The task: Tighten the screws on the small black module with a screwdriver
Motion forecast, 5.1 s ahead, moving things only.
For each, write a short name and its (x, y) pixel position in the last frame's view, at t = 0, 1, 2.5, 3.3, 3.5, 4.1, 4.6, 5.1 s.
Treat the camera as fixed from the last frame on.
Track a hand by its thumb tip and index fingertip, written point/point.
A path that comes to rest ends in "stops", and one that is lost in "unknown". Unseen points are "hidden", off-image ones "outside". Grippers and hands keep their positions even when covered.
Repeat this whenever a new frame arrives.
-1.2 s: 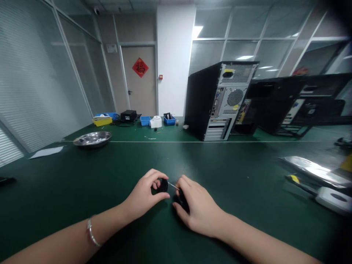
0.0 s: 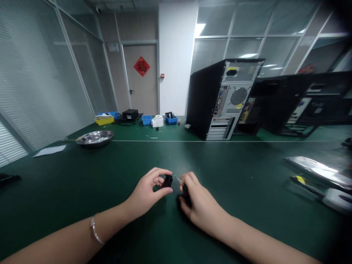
black and green screwdriver: (184, 190) (186, 189) (194, 190) (187, 188) stops
left hand: (172, 189)/(173, 175) (173, 191)/(173, 176) (175, 189)/(177, 182) (165, 174)/(172, 176) (171, 182)/(175, 179) (172, 185)/(175, 182) (170, 181)/(173, 176) (170, 182)/(170, 171)
right hand: (185, 198)/(181, 192) (185, 196)/(187, 195) (181, 188)/(189, 193) (180, 185)/(173, 184) (180, 185)/(174, 187) (179, 187)/(172, 190) stops

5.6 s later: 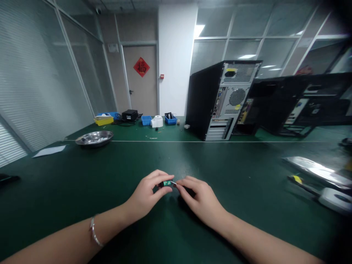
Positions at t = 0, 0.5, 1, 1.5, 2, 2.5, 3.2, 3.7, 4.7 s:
small black module: (166, 184) (169, 185) (167, 186) (167, 202) (168, 203) (164, 204) (165, 197) (172, 196) (168, 187)
black and green screwdriver: (187, 189) (187, 190) (191, 186) (195, 190) (186, 198) (188, 197) (190, 191) (191, 201) (180, 190)
small green circuit board: (167, 183) (167, 183) (169, 183) (176, 201) (176, 201) (181, 198) (179, 190) (175, 196) hidden
left hand: (171, 186)/(177, 179) (171, 186)/(174, 181) (166, 180)/(173, 180) (167, 190)/(178, 189) (177, 219)/(171, 202) (175, 222)/(173, 199) (176, 213)/(175, 191) (180, 213)/(178, 190) (168, 190)/(169, 181)
right hand: (178, 185)/(173, 189) (177, 187)/(171, 190) (182, 180)/(175, 181) (184, 184)/(178, 187) (177, 206)/(183, 199) (180, 202)/(179, 196) (179, 195)/(179, 188) (177, 201)/(174, 193) (167, 193)/(164, 184)

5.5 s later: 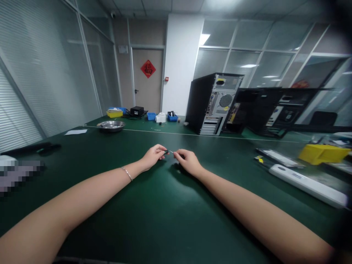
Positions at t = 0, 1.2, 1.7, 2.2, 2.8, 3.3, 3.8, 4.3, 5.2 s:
small black module: (166, 152) (169, 157) (167, 152) (162, 146) (165, 152) (166, 156) (162, 159) (162, 163) (166, 155)
small green circuit board: hidden hidden hidden hidden (165, 153) (164, 155) (163, 158) (166, 165) (168, 156)
left hand: (166, 152)/(167, 151) (170, 155)/(170, 155) (168, 151)/(165, 150) (166, 149)/(165, 148) (169, 154)/(171, 150) (168, 153)/(170, 154) (167, 153)/(165, 158) (167, 155)/(167, 159) (169, 164)/(171, 153)
right hand: (175, 153)/(175, 159) (172, 157)/(172, 163) (174, 154)/(173, 160) (173, 155)/(173, 159) (173, 155)/(171, 158) (173, 157)/(170, 160) (175, 154)/(172, 157) (173, 156)/(171, 158) (170, 158)/(170, 154)

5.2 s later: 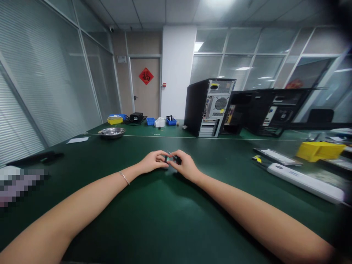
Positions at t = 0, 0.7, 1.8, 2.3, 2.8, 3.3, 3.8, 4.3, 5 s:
small black module: (166, 158) (167, 160) (169, 165) (167, 163) (167, 163) (170, 159) (163, 155) stops
left hand: (169, 167)/(171, 157) (169, 160)/(169, 156) (127, 151)/(129, 146) unknown

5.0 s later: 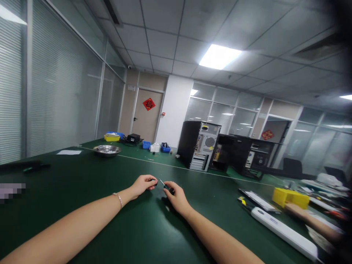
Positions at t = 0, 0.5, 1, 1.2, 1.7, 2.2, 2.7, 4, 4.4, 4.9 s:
left hand: (160, 182)/(159, 182) (159, 182)/(158, 181) (160, 187)/(160, 185) (160, 187)/(160, 184) (158, 186)/(158, 182) (158, 187)/(158, 183) (159, 186)/(159, 183) (159, 186)/(159, 183) (158, 187)/(159, 184) (159, 189)/(159, 185)

